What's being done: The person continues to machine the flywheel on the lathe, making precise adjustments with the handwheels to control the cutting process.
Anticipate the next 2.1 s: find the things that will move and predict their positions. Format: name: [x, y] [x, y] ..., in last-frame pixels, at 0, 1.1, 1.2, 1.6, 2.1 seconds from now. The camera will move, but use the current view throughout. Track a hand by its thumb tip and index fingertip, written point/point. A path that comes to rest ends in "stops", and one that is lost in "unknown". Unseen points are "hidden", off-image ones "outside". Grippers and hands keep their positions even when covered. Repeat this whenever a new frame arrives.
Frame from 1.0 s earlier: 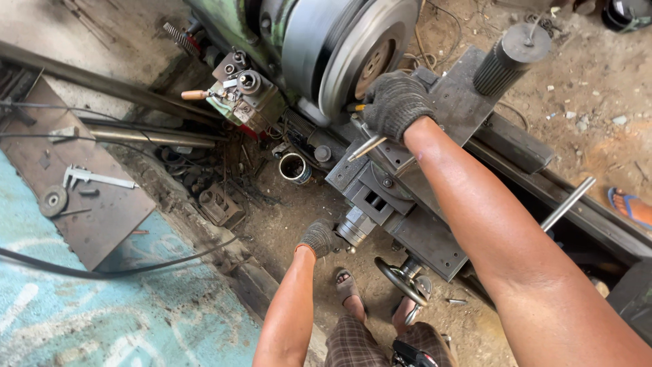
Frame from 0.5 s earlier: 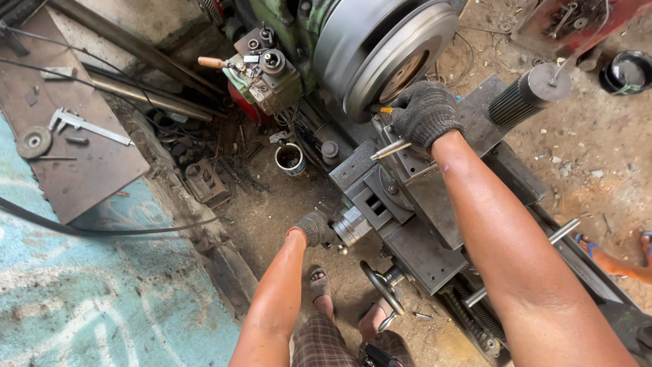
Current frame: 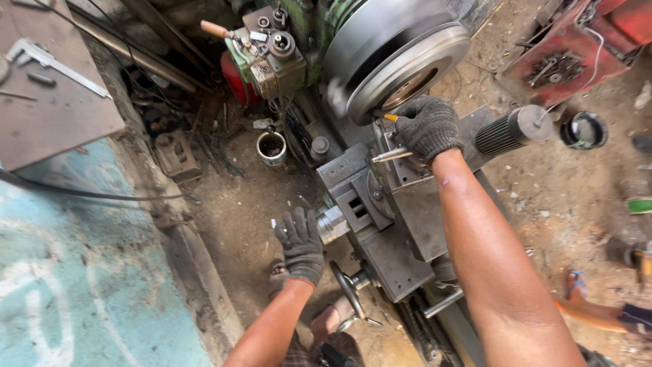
left hand: [309, 239]/[310, 211] [324, 252]/[307, 211] [324, 253]/[307, 211] [328, 258]/[306, 211] [326, 259]/[305, 213]

